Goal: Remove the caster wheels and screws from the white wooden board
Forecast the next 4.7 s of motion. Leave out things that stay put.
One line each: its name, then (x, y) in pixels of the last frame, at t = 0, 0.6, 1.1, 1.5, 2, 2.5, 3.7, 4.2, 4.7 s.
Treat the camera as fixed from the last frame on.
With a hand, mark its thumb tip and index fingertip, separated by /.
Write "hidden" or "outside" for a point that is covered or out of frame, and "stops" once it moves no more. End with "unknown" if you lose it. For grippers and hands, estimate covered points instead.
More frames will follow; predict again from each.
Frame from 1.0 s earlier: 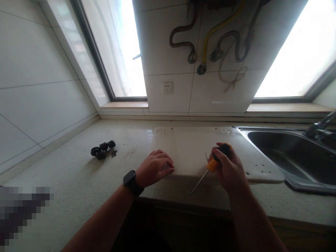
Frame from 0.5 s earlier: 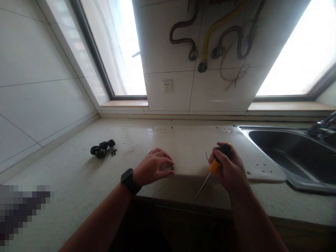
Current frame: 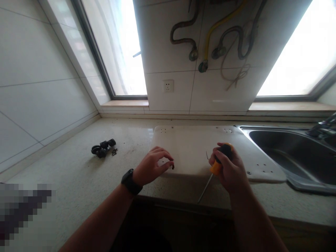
orange and black screwdriver: (216, 168) (218, 171) (219, 172) (221, 175) (267, 210) (293, 219) (317, 157) (292, 154) (275, 150)
small dark screw: (173, 166) (120, 154) (116, 155) (118, 153) hidden hidden hidden hidden hidden
left hand: (173, 163)/(173, 163) (120, 155)/(120, 154) (116, 156)/(116, 156) (119, 154)/(119, 154) (129, 160)/(134, 162) (135, 167)/(139, 171) (131, 166)/(134, 172) (130, 167)/(133, 171) unknown
right hand: (215, 150)/(219, 145) (215, 151)/(220, 146) (215, 152)/(220, 147) (217, 154)/(221, 148) (271, 185)/(274, 184) (298, 190)/(297, 189) (335, 132)/outside (294, 134)/(303, 129) (259, 137)/(273, 131)

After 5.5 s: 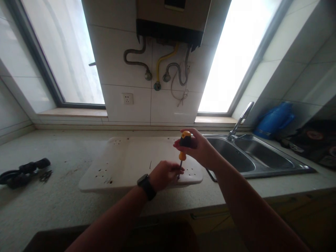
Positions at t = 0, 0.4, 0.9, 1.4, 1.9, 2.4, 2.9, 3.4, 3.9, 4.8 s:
left hand: (183, 172)/(187, 172) (186, 174)/(183, 174) (188, 176)/(186, 167) (186, 172)/(183, 173) (190, 176)/(181, 174) (189, 177)/(186, 170) (186, 174)/(186, 173) (190, 177)/(179, 172) (186, 171)/(188, 172) (192, 172)/(181, 171)
right hand: (178, 149)/(182, 134) (180, 147)/(186, 132) (184, 147)/(186, 130) (188, 149)/(184, 126) (182, 149)/(185, 130) (184, 148)/(186, 129) (189, 149)/(184, 128) (183, 146)/(185, 126) (188, 148)/(187, 127) (183, 147)/(187, 126)

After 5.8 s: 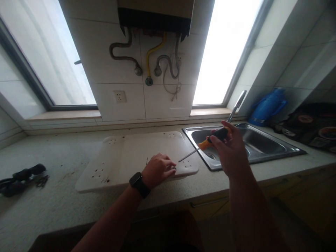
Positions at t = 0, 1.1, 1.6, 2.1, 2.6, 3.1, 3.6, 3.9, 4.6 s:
orange and black screwdriver: (206, 143) (211, 180) (208, 183) (203, 184) (202, 186) (201, 190) (184, 225) outside outside
white wooden board: (142, 158) (142, 158) (142, 158) (142, 158) (142, 158) (135, 169) (129, 175) (126, 178) (117, 176)
small dark screw: hidden (110, 169) (30, 193) (37, 188) hidden hidden hidden hidden hidden
left hand: (176, 172)/(177, 168) (108, 169)/(105, 169) (33, 195)/(28, 195) (35, 192)/(33, 191) (39, 195)/(42, 196) (95, 201)/(96, 209) (97, 203)/(105, 200) (92, 197)/(103, 196) (99, 203)/(99, 218)
right hand: (210, 137)/(221, 123) (211, 167)/(211, 162) (208, 171)/(206, 164) (203, 170)/(204, 162) (199, 164)/(198, 161) (195, 165)/(196, 170) unknown

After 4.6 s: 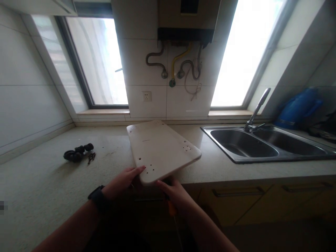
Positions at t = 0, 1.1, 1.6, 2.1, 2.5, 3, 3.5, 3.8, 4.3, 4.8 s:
orange and black screwdriver: (172, 209) (204, 184) (194, 208) (168, 207) (197, 162) (193, 158) (196, 167) (208, 183) (216, 172) (151, 128)
white wooden board: (159, 147) (155, 147) (155, 152) (152, 150) (152, 151) (152, 150) (156, 149) (167, 146) (170, 141) (170, 141)
left hand: (145, 166)/(144, 180) (130, 162)/(130, 173) (114, 157)/(118, 156) (103, 158)/(109, 154) (126, 182)/(142, 184) (133, 182)/(141, 190) (124, 176)/(131, 184) (123, 160)/(127, 173) (126, 141)/(125, 146) (148, 146)/(155, 147)
right hand: (157, 180)/(160, 174) (191, 158)/(195, 165) (175, 184)/(177, 186) (153, 189)/(156, 187) (198, 143)/(194, 145) (191, 140)/(189, 142) (195, 146)/(191, 149) (204, 159)/(204, 161) (206, 148)/(210, 155) (150, 106)/(156, 111)

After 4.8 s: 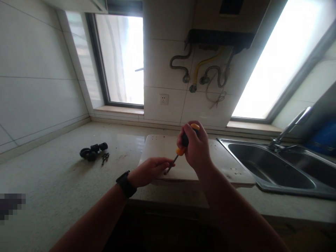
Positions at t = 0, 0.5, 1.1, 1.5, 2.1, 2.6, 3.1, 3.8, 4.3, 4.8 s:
orange and black screwdriver: (182, 148) (173, 148) (170, 146) (173, 146) (167, 145) (167, 145) (168, 145) (169, 144) (170, 145) (167, 147)
left hand: (171, 164)/(176, 164) (171, 166)/(174, 165) (169, 166)/(170, 168) (172, 166)/(165, 168) (170, 166)/(173, 164) (173, 167)/(164, 168) (173, 169)/(173, 163) (171, 166)/(167, 167) (172, 167)/(167, 168) (173, 169)/(162, 169)
right hand: (184, 124)/(187, 128) (172, 127)/(176, 131) (165, 135)/(170, 128) (168, 139)/(169, 126) (169, 141)/(168, 124) (164, 146)/(164, 128) (166, 145)/(168, 125) (168, 142)/(166, 123) (168, 143)/(167, 126) (161, 147)/(163, 132)

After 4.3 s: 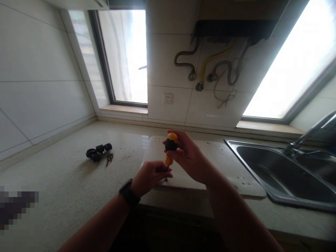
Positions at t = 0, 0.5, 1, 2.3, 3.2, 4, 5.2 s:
orange and black screwdriver: (170, 156) (167, 157) (168, 155) (168, 155) (168, 155) (206, 168) (199, 175)
left hand: (173, 175)/(168, 176) (174, 177)/(163, 176) (172, 176)/(175, 173) (170, 174)/(172, 172) (175, 175)/(163, 175) (168, 181)/(167, 180) (164, 170)/(163, 171)
right hand: (168, 154)/(167, 134) (160, 158)/(164, 140) (169, 155)/(169, 137) (171, 156)/(169, 133) (166, 154)/(169, 133) (217, 155)/(218, 146) (205, 163)/(206, 156)

